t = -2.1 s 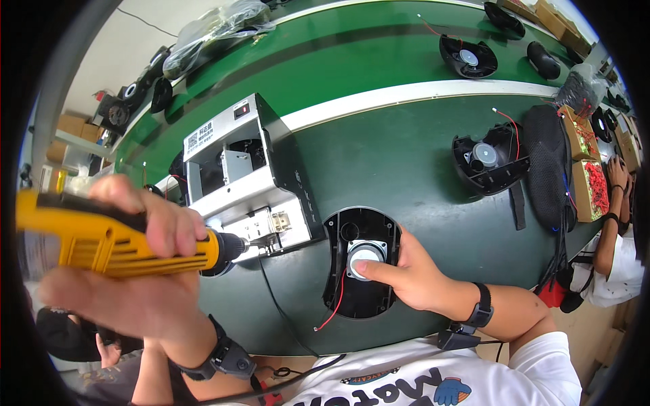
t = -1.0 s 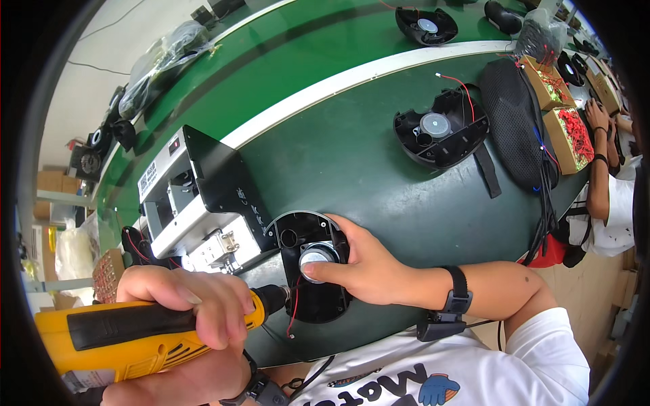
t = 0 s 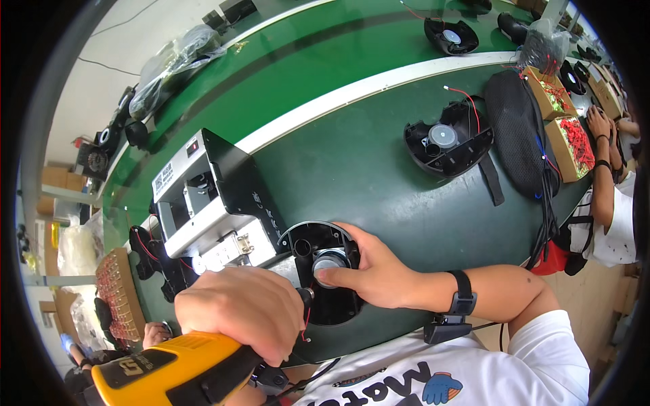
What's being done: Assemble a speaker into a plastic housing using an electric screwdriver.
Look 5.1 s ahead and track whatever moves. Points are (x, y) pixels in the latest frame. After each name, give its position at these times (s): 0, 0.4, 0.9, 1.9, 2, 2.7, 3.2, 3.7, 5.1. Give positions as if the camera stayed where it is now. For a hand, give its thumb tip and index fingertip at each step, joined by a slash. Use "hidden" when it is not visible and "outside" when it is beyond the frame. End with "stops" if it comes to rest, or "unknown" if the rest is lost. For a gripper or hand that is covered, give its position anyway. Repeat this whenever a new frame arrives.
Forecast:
yellow electric screwdriver: (188, 367) (102, 326) (113, 292) (181, 293) (179, 299) (225, 266) (201, 225) (151, 195) (151, 195)
black plastic housing with speaker: (325, 272) (324, 275) (324, 277) (331, 274) (328, 279) (333, 283) (333, 116) (300, 75) (321, 52)
black plastic housing with speaker: hidden hidden hidden hidden hidden hidden (114, 372) (162, 308) (324, 273)
right hand: (320, 276)/(312, 237) (323, 277)/(316, 238) (324, 279)/(317, 237) (326, 280)/(315, 238) (325, 282)/(314, 239) (325, 273)/(314, 238) (332, 117)/(330, 101) (310, 65)/(337, 57) (325, 275)/(318, 226)

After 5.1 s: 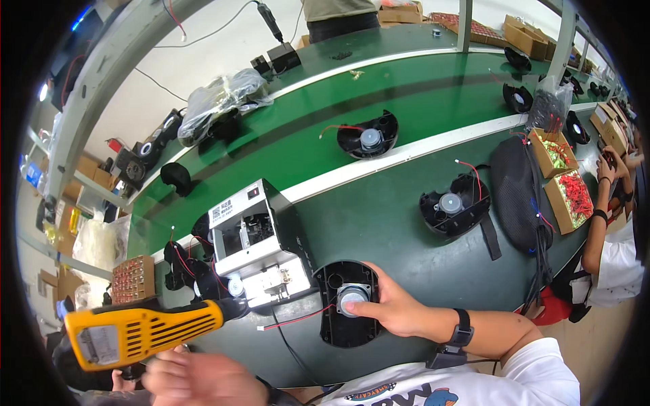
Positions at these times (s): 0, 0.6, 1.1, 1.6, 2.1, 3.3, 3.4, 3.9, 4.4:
yellow electric screwdriver: (147, 330) (147, 330) (147, 330) (165, 290) (194, 338) (247, 315) (247, 313) (166, 316) (162, 301)
left hand: (200, 391)/(191, 371) (349, 328)/(345, 301) (226, 357)/(174, 351) (123, 324)/(173, 267) (133, 380)/(193, 307) (213, 379)/(275, 293) (214, 376)/(279, 295) (122, 369)/(177, 283) (116, 337)/(180, 242)
right hand: (348, 306)/(346, 268) (346, 317)/(341, 282) (345, 311)/(341, 280) (350, 298)/(349, 269) (344, 296)/(342, 269) stops

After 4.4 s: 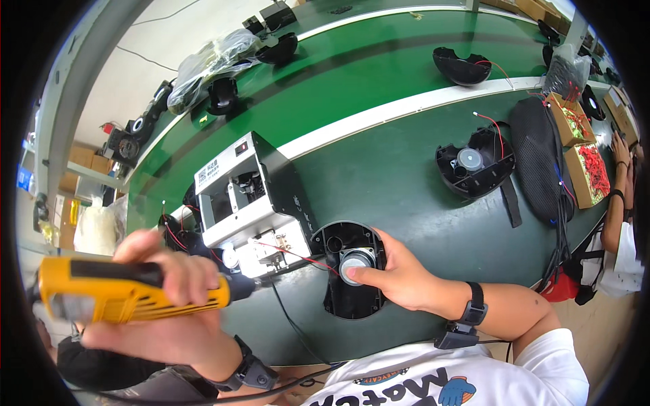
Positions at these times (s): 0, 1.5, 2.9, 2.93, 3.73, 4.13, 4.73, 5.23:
yellow electric screwdriver: (132, 290) (150, 335) (233, 255) (235, 257) (308, 259) (258, 196) (194, 177) (301, 128)
black plastic housing with speaker: (352, 269) (352, 270) (361, 270) (363, 270) (364, 298) (386, 176) (352, 93) (382, 83)
black plastic housing with speaker: hidden hidden hidden hidden hidden (120, 353) (190, 296) (199, 295)
left hand: (89, 339)/(149, 216) (101, 393)/(145, 276) (173, 333)/(292, 210) (179, 340)/(298, 212) (405, 301)/(381, 279) (232, 393)/(138, 274) (195, 305)/(183, 308) (186, 298)/(191, 292)
right hand: (349, 272)/(346, 233) (348, 273)/(346, 236) (352, 276)/(347, 238) (353, 275)/(347, 238) (355, 267)/(342, 236) (391, 170)/(382, 162) (351, 87)/(386, 77) (337, 198)/(337, 163)

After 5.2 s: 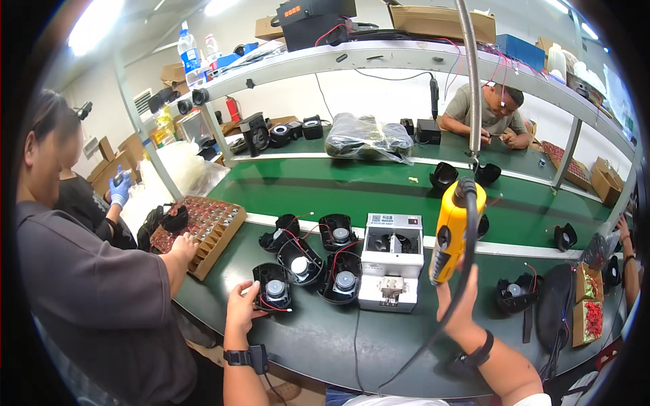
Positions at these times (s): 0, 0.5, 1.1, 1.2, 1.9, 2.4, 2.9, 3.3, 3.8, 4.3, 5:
yellow electric screwdriver: (454, 231) (337, 231) (337, 231) (337, 231) (337, 231) (337, 231) (337, 231) (337, 231) (337, 231) (371, 230) (420, 303)
black plastic housing with speaker: (272, 288) (275, 299) (425, 341) (429, 342) (445, 334) (443, 335) (443, 335) (443, 336) (439, 333) (442, 328) (445, 325)
left hand: (253, 282)/(253, 281) (261, 292)/(258, 292) (400, 345)/(391, 321) (407, 350)/(403, 324) (420, 352)/(431, 332) (417, 356)/(430, 335) (418, 356)/(431, 334) (416, 356)/(429, 335) (375, 304)/(366, 305) (394, 221)/(399, 224) (440, 317)/(441, 275)
right hand: (448, 278)/(458, 259) (404, 338)/(411, 335) (409, 350)/(405, 326) (415, 349)/(412, 326) (423, 346)/(418, 328) (423, 347)/(417, 330) (422, 345)/(418, 330) (421, 346)/(417, 331) (424, 341)/(419, 322) (426, 336)/(426, 319) (429, 330)/(428, 317)

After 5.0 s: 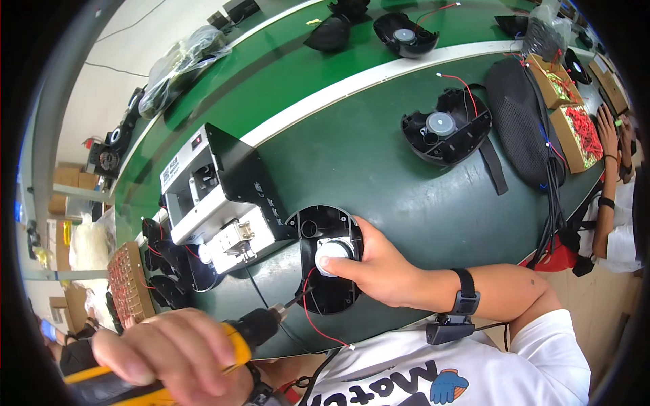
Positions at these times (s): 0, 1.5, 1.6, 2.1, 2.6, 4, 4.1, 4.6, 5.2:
yellow electric screwdriver: (157, 370) (177, 353) (152, 352) (118, 273) (160, 289) (112, 310) (129, 278) (101, 287) (101, 287)
black plastic housing with speaker: (328, 259) (326, 263) (332, 256) (327, 263) (327, 266) (336, 160) (320, 113) (303, 70) (347, 48)
black plastic housing with speaker: hidden hidden hidden hidden hidden (165, 363) (165, 363) (165, 363) (243, 326)
left hand: outside/(118, 349) outside/(229, 341) outside/(144, 334) (77, 323)/(118, 227) (117, 378)/(191, 237) (130, 389)/(112, 247) (174, 344)/(128, 276) (238, 345)/(198, 338) (281, 334)/(260, 331)
right hand: (322, 262)/(323, 231) (316, 266)/(319, 231) (320, 264)/(323, 230) (323, 268)/(324, 231) (325, 274)/(318, 236) (338, 158)/(338, 140) (325, 103)/(326, 95) (307, 66)/(337, 47) (292, 321)/(287, 272)

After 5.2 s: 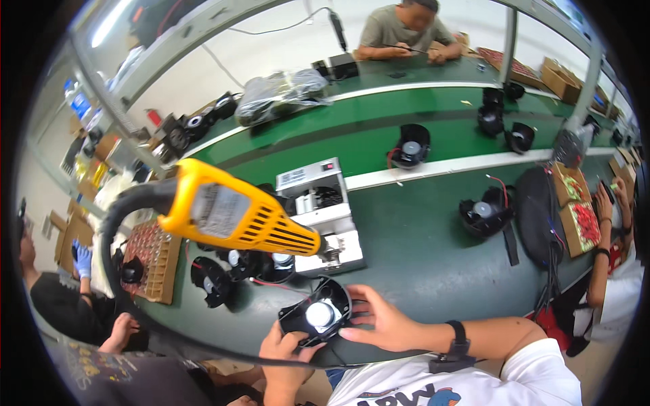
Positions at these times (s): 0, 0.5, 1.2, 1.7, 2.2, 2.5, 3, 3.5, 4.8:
yellow electric screwdriver: (242, 215) (242, 215) (242, 215) (242, 215) (242, 215) (242, 215) (286, 224) (256, 224) (325, 233)
black plastic housing with speaker: (317, 314) (394, 288) (397, 281) (394, 283) (394, 289) (400, 277) (405, 264) (410, 247) (406, 264)
left hand: (319, 344)/(303, 335) (372, 332)/(371, 307) (381, 315)/(382, 287) (384, 316)/(381, 287) (380, 317)/(376, 292) (352, 312)/(315, 284) (270, 231)/(275, 176) (217, 228)/(269, 194) (293, 244)/(356, 214)
right hand: (346, 327)/(350, 290) (381, 304)/(381, 270) (389, 299)/(384, 269) (387, 299)/(380, 274) (384, 301)/(377, 277) (387, 290)/(382, 269) (394, 281)/(386, 256) (402, 266)/(396, 245) (392, 274)/(388, 250)

